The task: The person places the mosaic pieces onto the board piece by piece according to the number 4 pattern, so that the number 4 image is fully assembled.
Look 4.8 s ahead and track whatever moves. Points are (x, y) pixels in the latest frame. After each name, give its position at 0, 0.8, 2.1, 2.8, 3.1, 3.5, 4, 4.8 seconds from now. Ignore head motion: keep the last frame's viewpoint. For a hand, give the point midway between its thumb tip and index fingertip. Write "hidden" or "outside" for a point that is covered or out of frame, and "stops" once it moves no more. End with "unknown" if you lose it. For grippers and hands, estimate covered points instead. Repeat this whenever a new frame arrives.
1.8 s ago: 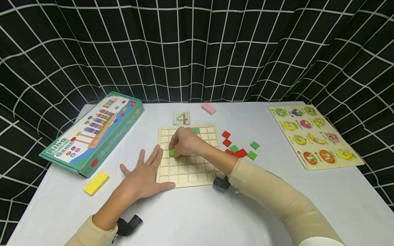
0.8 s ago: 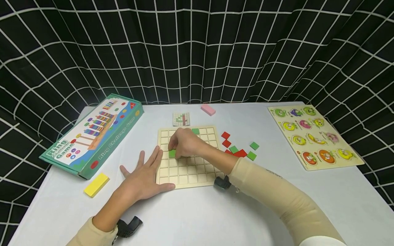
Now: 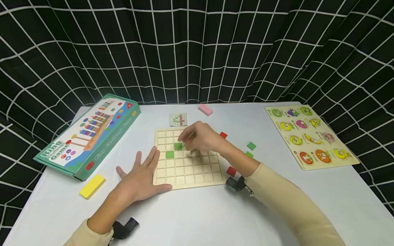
pale green square tile: (251, 146) (251, 146) (251, 146) (249, 144) (247, 141) (241, 140) (223, 143) (193, 153)
right hand: (188, 145) (226, 138) (254, 146) (252, 145) (250, 142) (244, 141) (226, 144) (196, 154)

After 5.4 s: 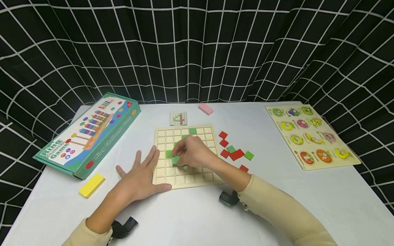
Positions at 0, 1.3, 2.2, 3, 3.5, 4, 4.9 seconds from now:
right hand: (179, 162) (174, 164) (177, 161) (207, 150) (234, 145) (248, 148) (253, 156)

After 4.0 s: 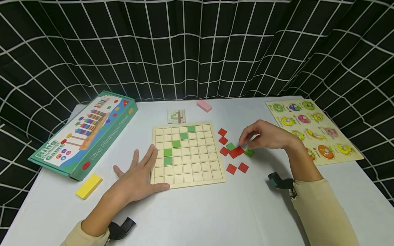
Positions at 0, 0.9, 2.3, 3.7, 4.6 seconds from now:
bright green square tile: (249, 152) (248, 152) (247, 146) (214, 149) (186, 156)
right hand: (247, 146) (253, 153) (251, 147) (219, 150) (191, 158)

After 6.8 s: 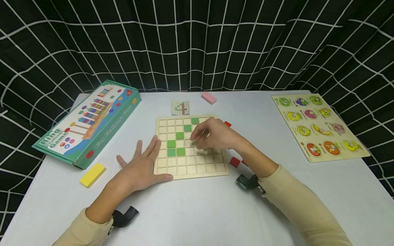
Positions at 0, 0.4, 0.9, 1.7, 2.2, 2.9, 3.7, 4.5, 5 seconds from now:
pale green square tile: (235, 140) (235, 140) (235, 140) (235, 139) (236, 137) (235, 136) (234, 133) (220, 137) (204, 144)
right hand: (199, 145) (214, 139) (230, 135) (238, 138) (239, 137) (238, 137) (237, 135) (223, 138) (208, 146)

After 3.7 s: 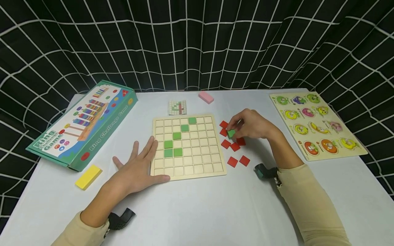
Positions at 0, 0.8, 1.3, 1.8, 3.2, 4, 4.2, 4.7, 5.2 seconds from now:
pale green square tile: (231, 133) (217, 137) (201, 144) (191, 148) (187, 151) stops
right hand: (234, 134) (220, 138) (205, 146) (196, 150) (191, 153) (197, 141) (202, 134) (216, 124) (226, 123)

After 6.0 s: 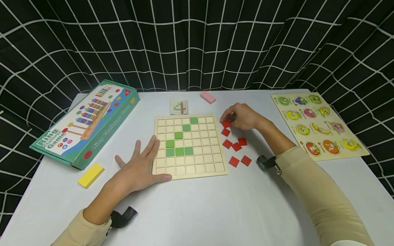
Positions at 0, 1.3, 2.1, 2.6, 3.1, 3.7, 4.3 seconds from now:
red square tile: (226, 124) (210, 123) (197, 127) stops
right hand: (230, 123) (214, 123) (202, 127) (199, 127) (198, 128) (203, 124) (218, 125)

